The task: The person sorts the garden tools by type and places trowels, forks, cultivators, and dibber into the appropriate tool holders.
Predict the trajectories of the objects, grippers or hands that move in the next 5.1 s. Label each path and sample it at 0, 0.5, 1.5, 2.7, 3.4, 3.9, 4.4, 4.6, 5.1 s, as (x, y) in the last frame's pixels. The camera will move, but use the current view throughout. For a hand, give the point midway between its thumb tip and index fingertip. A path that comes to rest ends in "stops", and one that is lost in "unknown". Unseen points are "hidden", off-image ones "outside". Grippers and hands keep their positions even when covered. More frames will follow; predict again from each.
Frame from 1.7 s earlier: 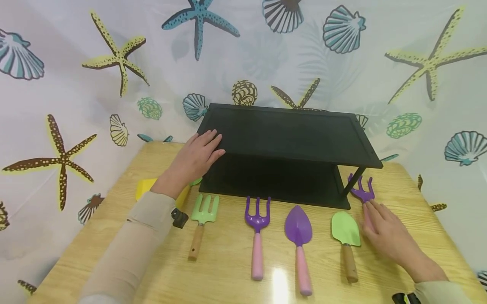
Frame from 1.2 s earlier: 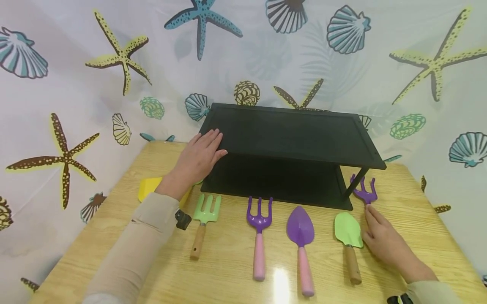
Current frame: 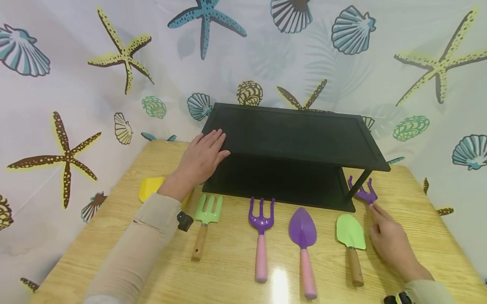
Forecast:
purple cultivator with pink handle: (374, 207) (374, 204) (398, 180) (376, 134) (350, 135) (345, 134) stops
right hand: (367, 211) (371, 210) (395, 188) (374, 146) (344, 147) (337, 146) (336, 143) (347, 146) (368, 168)

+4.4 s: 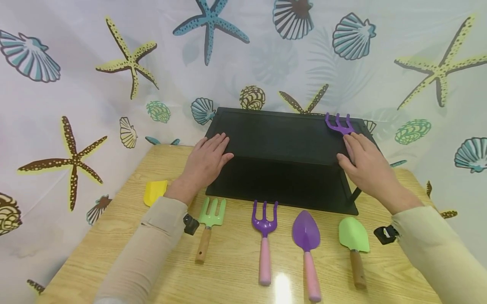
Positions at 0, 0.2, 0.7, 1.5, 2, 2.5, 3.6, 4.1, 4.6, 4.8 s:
light green trowel with wooden handle: (354, 249) (354, 249) (354, 249) (354, 249) (354, 249) (355, 250) (363, 246) (357, 232) (344, 214) (339, 207)
right hand: (338, 146) (348, 149) (370, 170) (365, 224) (345, 249) (342, 258) (358, 252) (354, 240) (341, 221) (336, 214)

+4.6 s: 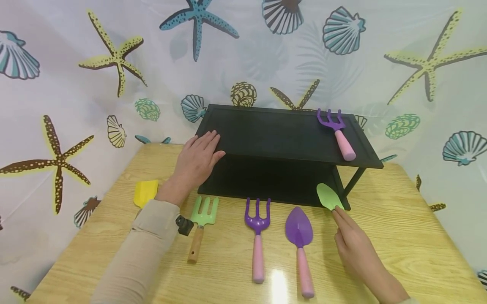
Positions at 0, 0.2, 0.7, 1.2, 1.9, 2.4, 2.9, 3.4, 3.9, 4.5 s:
light green trowel with wooden handle: (336, 210) (330, 203) (326, 191) (324, 186) (321, 181) stops
right hand: (333, 216) (328, 210) (321, 197) (318, 191) (315, 186) (314, 186) (312, 183) (316, 187) (319, 203) (311, 226)

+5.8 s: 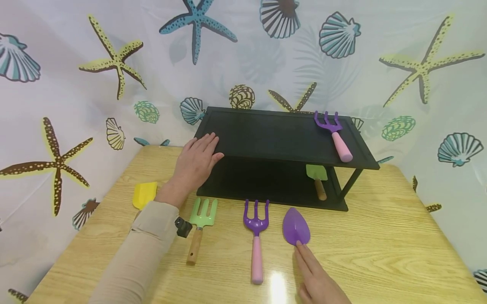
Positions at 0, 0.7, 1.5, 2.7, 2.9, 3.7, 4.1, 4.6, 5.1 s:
purple trowel with pink handle: (299, 247) (303, 248) (302, 237) (297, 200) (297, 197) (293, 181) (291, 179) (290, 177) (285, 174)
right hand: (299, 260) (303, 255) (303, 241) (295, 207) (294, 203) (289, 189) (288, 188) (285, 185) (280, 184)

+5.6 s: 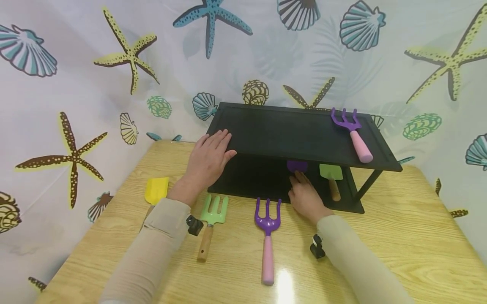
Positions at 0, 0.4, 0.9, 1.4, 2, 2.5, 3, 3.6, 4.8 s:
right hand: (291, 182) (290, 180) (298, 184) (320, 192) (373, 192) (389, 161) (362, 152) stops

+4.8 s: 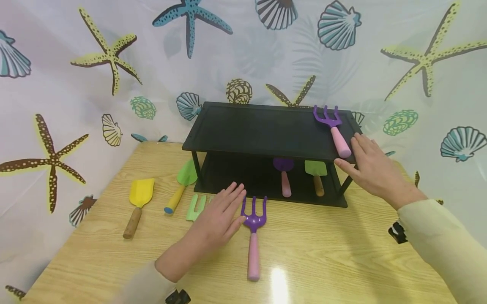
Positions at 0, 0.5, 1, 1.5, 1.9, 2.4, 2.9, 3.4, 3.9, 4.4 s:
purple garden fork with pink handle: (253, 235) (253, 235) (253, 235) (254, 233) (252, 234) (251, 235) (249, 234) (248, 222) (248, 205) (252, 189)
left hand: (246, 201) (262, 224) (270, 241) (267, 246) (260, 249) (252, 244) (250, 243) (244, 233) (244, 219) (247, 206)

